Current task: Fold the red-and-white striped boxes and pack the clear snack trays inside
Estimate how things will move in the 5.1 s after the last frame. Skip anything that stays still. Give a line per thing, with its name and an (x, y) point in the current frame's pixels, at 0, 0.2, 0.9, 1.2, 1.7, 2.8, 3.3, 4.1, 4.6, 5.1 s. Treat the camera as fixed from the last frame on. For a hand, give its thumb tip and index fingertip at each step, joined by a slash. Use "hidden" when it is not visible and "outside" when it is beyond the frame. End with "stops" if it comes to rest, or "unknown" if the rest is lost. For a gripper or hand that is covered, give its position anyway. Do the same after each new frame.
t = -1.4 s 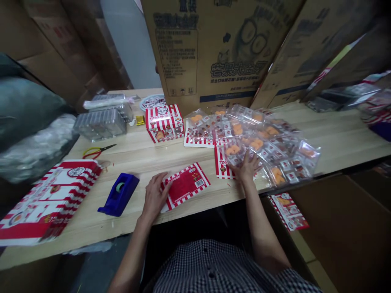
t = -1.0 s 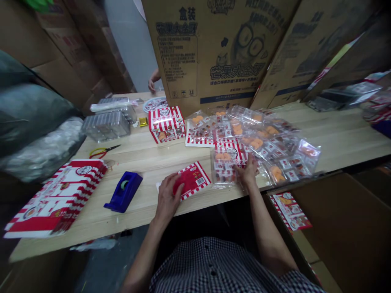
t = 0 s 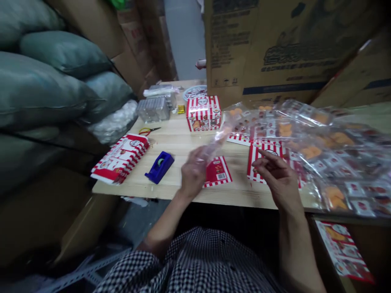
red-and-white striped box: (214, 172) (200, 176) (207, 199) (209, 198) (209, 197) (200, 185) (212, 176) (209, 174) (207, 174) (211, 169)
clear plastic snack tray: (214, 146) (146, 168) (159, 210) (163, 207) (169, 204) (182, 173) hidden hidden hidden hidden
left hand: (208, 161)/(206, 149) (144, 173)/(132, 167) (153, 199)/(152, 191) (158, 197)/(155, 191) (162, 195)/(157, 185) (192, 184)/(196, 173) (210, 177)/(200, 148) (202, 165)/(200, 156) (194, 157)/(201, 153) (201, 156)/(204, 155)
right hand: (256, 168)/(258, 151) (212, 188)/(209, 158) (217, 216)/(196, 186) (215, 216)/(197, 186) (214, 213)/(197, 185) (197, 197)/(212, 169) (235, 178)/(244, 159) (230, 165)/(229, 163) (227, 160)/(229, 158) (237, 157)/(227, 151)

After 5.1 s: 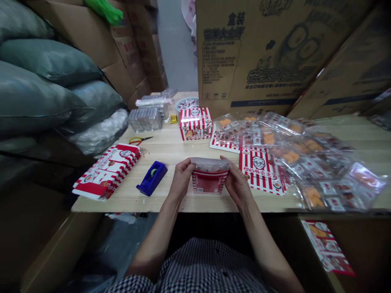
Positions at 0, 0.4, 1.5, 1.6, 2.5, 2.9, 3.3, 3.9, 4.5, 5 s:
red-and-white striped box: (209, 177) (210, 176) (210, 223) (208, 231) (211, 237) (211, 237) (211, 239) (212, 221) (201, 191) (198, 194)
left hand: (198, 165)/(200, 163) (198, 164)/(202, 161) (200, 187)/(204, 179) (201, 198)/(205, 192) (207, 202)/(211, 202) (204, 207)/(211, 207) (202, 214)/(209, 206) (164, 185)/(164, 178) (142, 183)/(143, 185) (138, 192)/(139, 194)
right hand: (231, 164)/(222, 159) (225, 169)/(221, 163) (219, 188)/(214, 181) (218, 199)/(213, 194) (218, 203)/(214, 201) (219, 206)/(215, 205) (223, 216)/(215, 209) (223, 199)/(218, 193) (214, 191)/(209, 184) (211, 197)/(204, 192)

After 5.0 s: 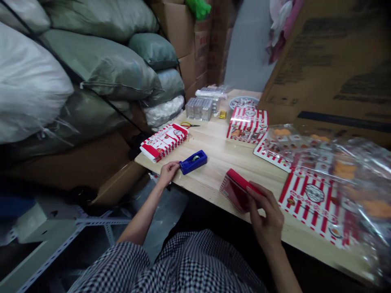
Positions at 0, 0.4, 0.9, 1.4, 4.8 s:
red-and-white striped box: (240, 190) (242, 189) (247, 186) (263, 190) hidden
left hand: (182, 165)/(180, 168) (224, 181)/(225, 178) (244, 182)/(230, 164) (247, 202)/(257, 193) (170, 146)/(163, 141)
right hand: (252, 200)/(248, 192) (251, 195)/(247, 193) (251, 195)/(249, 182) (307, 226)/(306, 205) unknown

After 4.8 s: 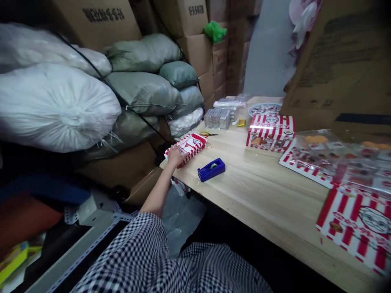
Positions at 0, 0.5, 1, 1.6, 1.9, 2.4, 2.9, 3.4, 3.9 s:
red-and-white striped box: (185, 146) (184, 146) (275, 210) (282, 228) (270, 224) (257, 235) (259, 239) (250, 240) (247, 241)
left hand: (188, 153)/(183, 148) (181, 151)/(181, 151) (244, 198)/(245, 188) (282, 234)/(276, 213) (267, 217)/(265, 209) (254, 197)/(250, 185) (249, 202)/(246, 191) (244, 199)/(243, 204) (242, 199)/(240, 205)

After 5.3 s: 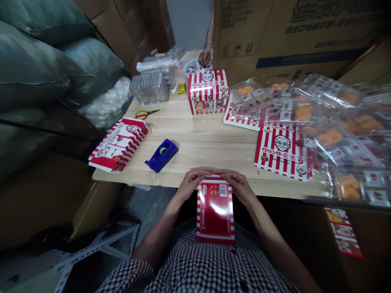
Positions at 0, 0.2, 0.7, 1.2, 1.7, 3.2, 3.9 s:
red-and-white striped box: (215, 210) (216, 212) (216, 212) (218, 214) (217, 219) (213, 200) (213, 201)
left hand: (206, 176)/(211, 176) (207, 178)/(214, 180) (212, 176)/(215, 176) (211, 183)/(218, 180) (207, 192)/(214, 181) (199, 184)/(206, 175) (153, 161)/(150, 165)
right hand: (226, 179)/(223, 178) (228, 180)/(223, 179) (225, 177)/(219, 175) (228, 183)/(221, 180) (228, 190)/(221, 181) (226, 188)/(221, 184) (223, 183)/(221, 177)

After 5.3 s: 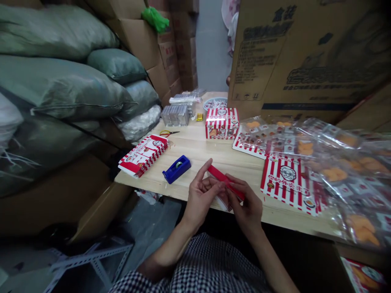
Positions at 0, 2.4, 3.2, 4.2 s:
red-and-white striped box: (224, 187) (220, 177) (216, 179) (227, 196)
clear plastic snack tray: (255, 132) (256, 130) (156, 176) (186, 197)
left hand: (223, 183)/(213, 165) (211, 168)/(210, 159) (149, 186)/(145, 183) (175, 193)/(172, 186)
right hand: (229, 192)/(229, 184) (276, 131)/(274, 132) (228, 190)/(219, 162) (228, 216)/(213, 183)

